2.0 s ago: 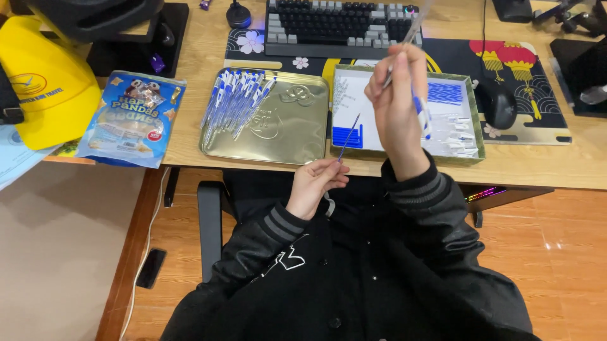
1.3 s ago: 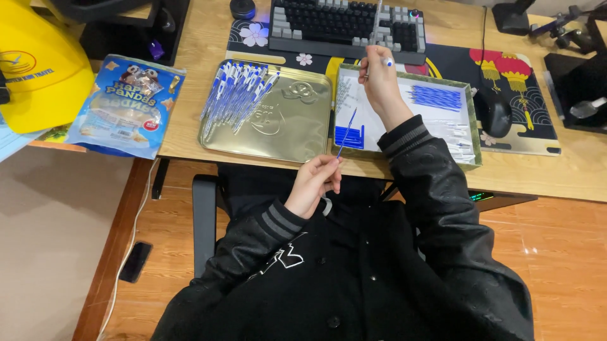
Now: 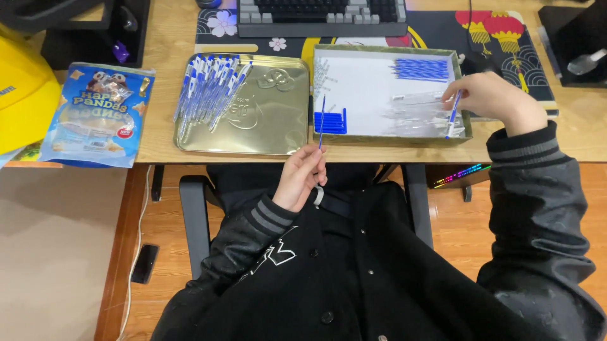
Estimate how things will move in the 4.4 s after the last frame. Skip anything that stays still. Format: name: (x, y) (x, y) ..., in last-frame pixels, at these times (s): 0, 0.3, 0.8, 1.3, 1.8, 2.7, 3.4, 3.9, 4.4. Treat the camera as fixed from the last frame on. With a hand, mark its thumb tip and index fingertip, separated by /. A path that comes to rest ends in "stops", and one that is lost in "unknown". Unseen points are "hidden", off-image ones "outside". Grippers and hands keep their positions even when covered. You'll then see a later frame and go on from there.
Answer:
blue and white click pen: (454, 112) (445, 97) (349, 155) (417, 76) (395, 87) (374, 121) (346, 164) (371, 160) (342, 169)
clear click pen with white clip: hidden hidden hidden hidden hidden hidden (314, 155) (282, 130) (285, 133)
blue pen plunger: hidden hidden hidden hidden hidden hidden hidden (264, 109) (267, 128)
left hand: (319, 153)/(326, 150) (322, 154)/(327, 153) (315, 153)/(322, 151) (318, 154)/(327, 154) (302, 147)/(312, 144) (237, 111)/(232, 106) (319, 159)/(323, 144) (277, 128)/(284, 110) (289, 138)/(287, 119)
right hand: (454, 101)/(444, 107) (434, 84)/(430, 79) (317, 138)/(312, 138) (422, 66)/(421, 68) (390, 72)/(384, 65) (354, 105)/(347, 95) (317, 140)/(315, 135) (337, 127)/(324, 113) (301, 144)/(299, 135)

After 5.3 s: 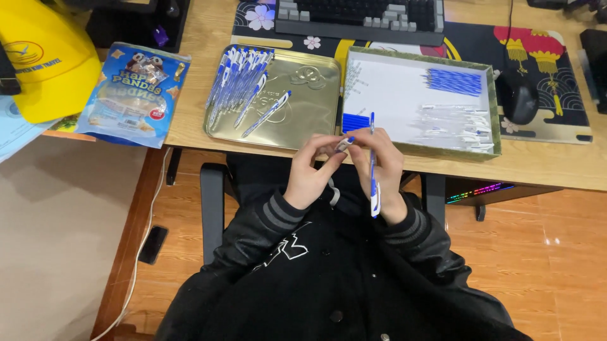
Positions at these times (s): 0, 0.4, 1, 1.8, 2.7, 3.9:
blue and white click pen: (374, 170) (440, 159) (384, 112) (373, 115) (368, 179) (384, 73)
clear click pen with white clip: (342, 146) (354, 155) (337, 153) (339, 158) (351, 147) (376, 39)
blue pen plunger: (351, 140) (407, 112) (358, 115) (355, 116) hidden hidden
left hand: (344, 154)/(340, 135) (353, 160)/(356, 145) (336, 149)/(341, 135) (339, 152)/(338, 135) (316, 139)/(323, 140) (320, 138)/(325, 140)
right hand: (348, 142)/(348, 131) (420, 106)/(413, 103) (363, 104)/(363, 104) (360, 107)/(361, 102) (332, 151)/(331, 131) (362, 64)/(360, 67)

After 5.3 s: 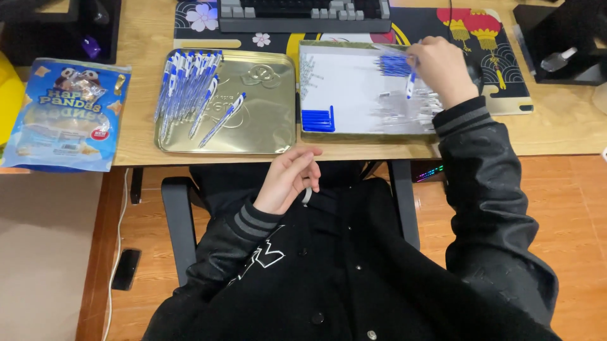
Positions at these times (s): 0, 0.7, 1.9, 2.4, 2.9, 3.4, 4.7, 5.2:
blue and white click pen: (411, 83) (445, 120) (400, 165) (364, 186) (358, 184) (355, 183) (336, 153) (351, 180)
clear click pen with white clip: (223, 120) (223, 120) (317, 158) (307, 143) (309, 145) (305, 157) (269, 140) (289, 164)
blue pen plunger: hidden hidden (328, 150) (287, 138) (293, 144) (315, 149) (311, 118) (315, 116)
left hand: (312, 156)/(323, 153) (309, 158)/(320, 157) (318, 156)/(320, 147) (304, 146)/(300, 131) (308, 147)/(306, 137) (313, 155)/(305, 144) (276, 140)/(273, 127) (269, 141)/(271, 129)
right hand: (407, 59)/(408, 53) (427, 114)/(422, 106) (371, 124)/(350, 120) (325, 158)/(327, 152) (324, 153)/(324, 148) (337, 149)/(325, 138) (311, 132)/(311, 128) (313, 144)/(304, 138)

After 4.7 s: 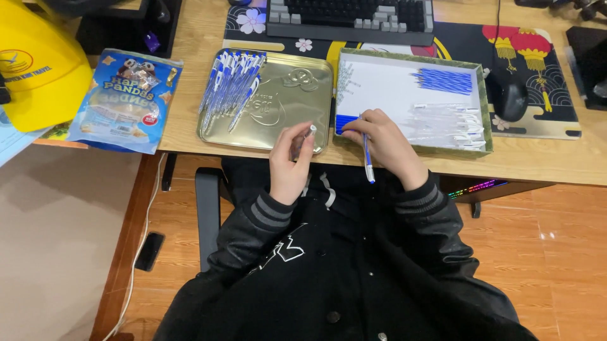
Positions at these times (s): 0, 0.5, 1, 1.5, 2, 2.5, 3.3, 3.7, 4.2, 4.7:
blue and white click pen: (367, 156) (381, 183) (370, 176) (386, 146) (400, 66) (368, 82) (360, 166) (452, 95) (462, 98) (471, 145)
clear click pen with white clip: (305, 135) (322, 160) (366, 131) (378, 86) (391, 32) (357, 48) (449, 101) hidden hidden hidden
blue ink refill: hidden hidden hidden (346, 137) (342, 113) (334, 108) (312, 136) (435, 68) (441, 76) hidden
left hand: (311, 136)/(310, 124) (305, 137)/(308, 125) (330, 143)/(334, 137) (342, 147)/(346, 141) (333, 144)/(338, 147) (323, 141)/(329, 145) (337, 150)/(348, 153) (345, 151)/(360, 147) (346, 149)/(362, 151) (344, 152)/(362, 154)
right hand: (345, 132)/(345, 129) (347, 144)/(339, 137) (350, 136)/(344, 120) (370, 101)/(363, 88) (386, 39)/(379, 39) (351, 58)/(348, 64) (329, 146)/(327, 137) (465, 73)/(456, 81) (467, 79)/(462, 72) (471, 137)/(461, 128)

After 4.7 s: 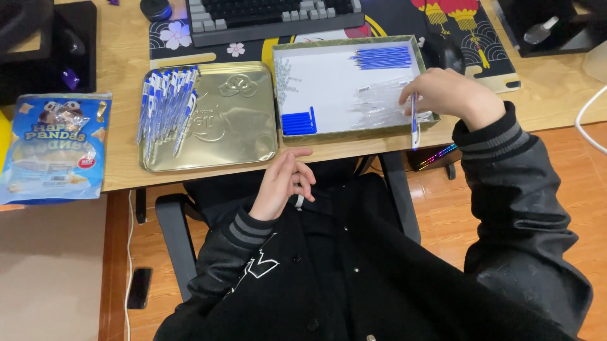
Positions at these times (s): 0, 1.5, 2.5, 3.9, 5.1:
blue and white click pen: (414, 120) (304, 158) (315, 160) (321, 160) (313, 150)
left hand: (291, 155)/(311, 152) (313, 171)/(308, 173) (319, 174)/(315, 170) (318, 171)/(326, 174) (313, 166)/(322, 165)
right hand: (412, 112)/(402, 106) (436, 56)/(444, 34) (437, 56)/(446, 34) (431, 57)/(439, 35) (431, 58)/(440, 35)

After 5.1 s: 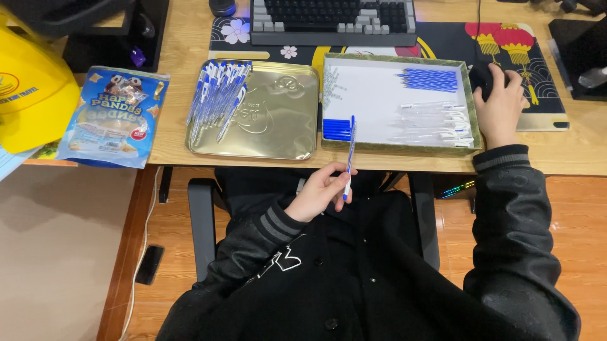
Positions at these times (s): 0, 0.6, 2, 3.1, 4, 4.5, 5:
blue and white click pen: (350, 159) (349, 157) (327, 240) (362, 177) (362, 188) (358, 191) (356, 159)
clear click pen with white clip: (231, 114) (231, 114) hidden (334, 169) (310, 146) (329, 166) (310, 165)
blue pen plunger: hidden hidden hidden (349, 161) (292, 146) (335, 163) (333, 125)
left hand: (348, 175)/(356, 175) (348, 173)/(355, 174) (247, 115)/(239, 115) (329, 167)/(335, 160) (312, 147)/(307, 136) (336, 168)/(329, 155) (309, 153)/(304, 134)
right hand: (479, 88)/(491, 67) (480, 88)/(491, 67) (327, 247)/(326, 252) (333, 165)/(334, 157) (328, 155)/(323, 150) (328, 163)/(323, 156) (333, 136)/(333, 133)

